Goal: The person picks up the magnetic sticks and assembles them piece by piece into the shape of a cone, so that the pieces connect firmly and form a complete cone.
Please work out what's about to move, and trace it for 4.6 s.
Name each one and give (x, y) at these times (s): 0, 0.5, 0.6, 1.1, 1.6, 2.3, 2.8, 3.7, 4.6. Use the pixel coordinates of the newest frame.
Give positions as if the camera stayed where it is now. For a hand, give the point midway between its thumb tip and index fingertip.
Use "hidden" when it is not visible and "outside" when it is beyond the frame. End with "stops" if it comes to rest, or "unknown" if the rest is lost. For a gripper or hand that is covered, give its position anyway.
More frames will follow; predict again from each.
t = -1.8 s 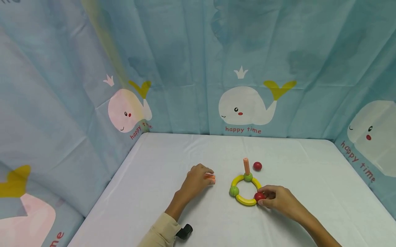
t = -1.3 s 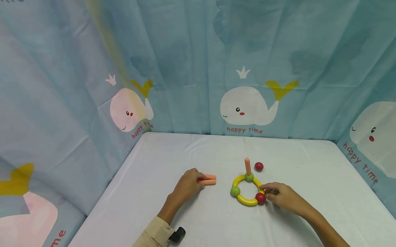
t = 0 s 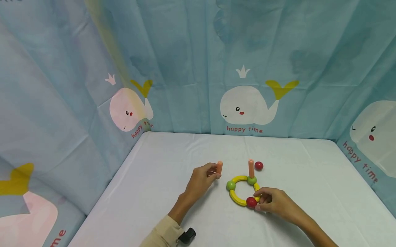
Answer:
orange magnetic stick: (219, 169) (228, 171) (230, 171) (235, 172) (234, 173) (235, 173) (238, 172) (258, 184) (257, 187)
left hand: (217, 172) (226, 174) (228, 174) (232, 176) (228, 181) (227, 192) (228, 187) (232, 175) (235, 173)
right hand: (252, 206) (250, 206) (250, 206) (249, 206) (250, 204) (252, 182) (254, 185) (255, 199) (253, 202)

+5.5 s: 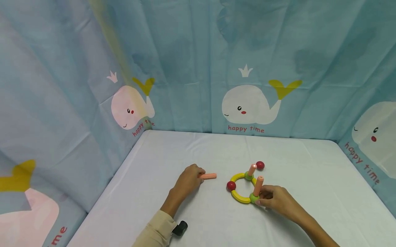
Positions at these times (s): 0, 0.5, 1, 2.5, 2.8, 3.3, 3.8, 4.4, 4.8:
orange magnetic stick: (207, 176) (211, 171) (228, 167) (238, 176) stops
left hand: (201, 179) (205, 177) (225, 173) (234, 181) (233, 184) stops
right hand: (253, 201) (253, 201) (253, 200) (253, 201) (253, 201) (261, 185) (263, 168) (257, 166) (257, 167)

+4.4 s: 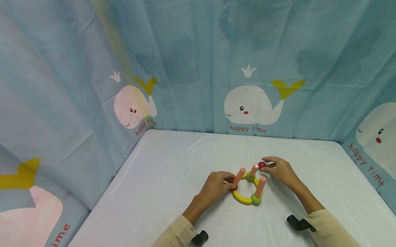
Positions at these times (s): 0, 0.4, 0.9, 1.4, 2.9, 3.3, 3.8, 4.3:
red magnetic ball: (262, 166) (263, 166) (265, 166) (266, 163) (252, 163) (248, 165) stops
right hand: (259, 166) (259, 168) (262, 168) (263, 164) (249, 165) (245, 166) (245, 167) (257, 179)

